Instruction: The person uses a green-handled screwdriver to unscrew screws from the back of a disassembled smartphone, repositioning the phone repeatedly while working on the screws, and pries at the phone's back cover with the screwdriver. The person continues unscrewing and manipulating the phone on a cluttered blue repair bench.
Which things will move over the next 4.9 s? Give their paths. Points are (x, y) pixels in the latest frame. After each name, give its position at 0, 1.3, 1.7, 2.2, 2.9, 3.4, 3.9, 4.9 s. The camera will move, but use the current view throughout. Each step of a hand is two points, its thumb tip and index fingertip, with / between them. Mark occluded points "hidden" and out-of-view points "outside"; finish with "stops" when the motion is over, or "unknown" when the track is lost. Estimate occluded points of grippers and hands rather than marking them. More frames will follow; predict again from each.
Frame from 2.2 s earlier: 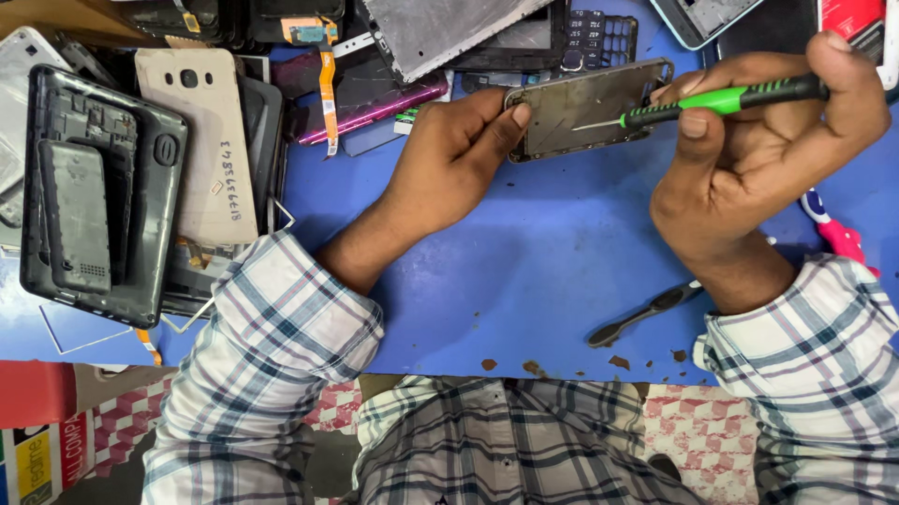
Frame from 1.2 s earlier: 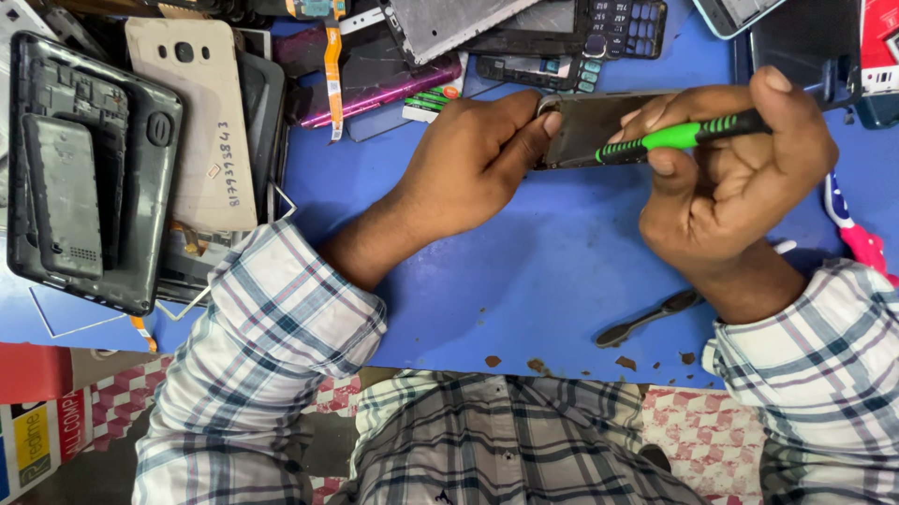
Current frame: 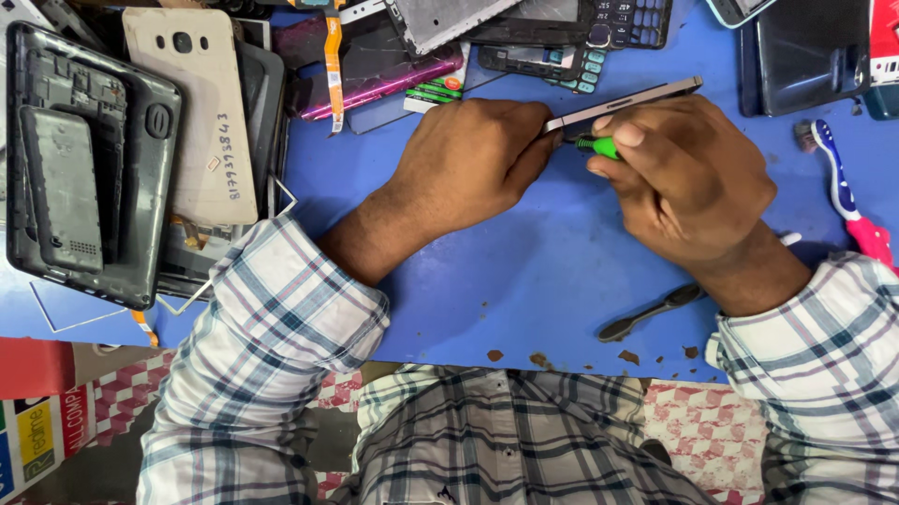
right hand: (589, 155)/(627, 127) (599, 143)/(626, 120) (604, 146)/(637, 115) (593, 147)/(625, 117) (595, 145)/(620, 125) (596, 150)/(624, 129) (595, 146)/(621, 125) (587, 154)/(612, 137)

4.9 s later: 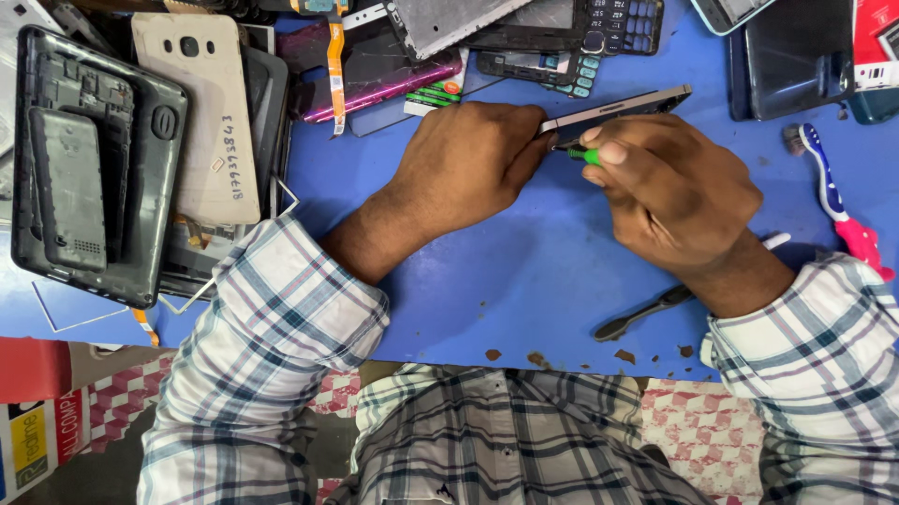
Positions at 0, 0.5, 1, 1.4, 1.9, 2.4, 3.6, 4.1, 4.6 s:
disassembled smartphone: (615, 111) (616, 110) (616, 110) (615, 111) (616, 111) (603, 91) (520, 97) (556, 87) (560, 77)
green-handled screwdriver: (593, 156) (590, 152) (602, 155) (597, 150) (601, 146) (729, 97) (607, 124) (593, 154) (607, 172)
left hand: (548, 145)/(521, 148) (549, 143)/(520, 148) (549, 146)/(520, 148) (549, 146)/(522, 148) (553, 145)/(521, 148) (546, 101)/(520, 132) (458, 29)/(539, 53) (535, 79)/(531, 38) (590, 149)/(517, 9)
right hand: (581, 156)/(604, 138) (583, 150)/(600, 135) (587, 149)/(613, 128) (590, 145)/(611, 123) (593, 150)/(620, 119) (692, 103)/(799, 45) (602, 140)/(631, 109) (577, 161)/(576, 157) (580, 162)/(575, 162)

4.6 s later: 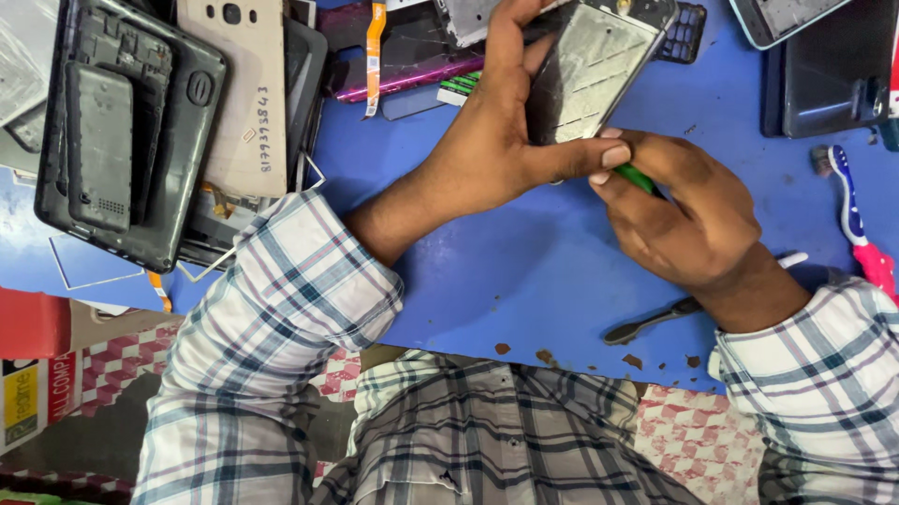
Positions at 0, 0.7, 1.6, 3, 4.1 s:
disassembled smartphone: (593, 77) (560, 69) (556, 101) (552, 124) (553, 167)
green-handled screwdriver: (632, 175) (678, 97) (624, 115) (653, 122) (634, 97)
left hand: (615, 152)/(557, 6) (574, 75)/(565, 19) (567, 82)/(571, 60) (574, 103)/(571, 74) (641, 260)/(667, 219)
right hand: (605, 164)/(601, 163) (683, 126)/(695, 97) (649, 127)/(633, 107) (653, 128)/(659, 88) (629, 113)/(642, 91)

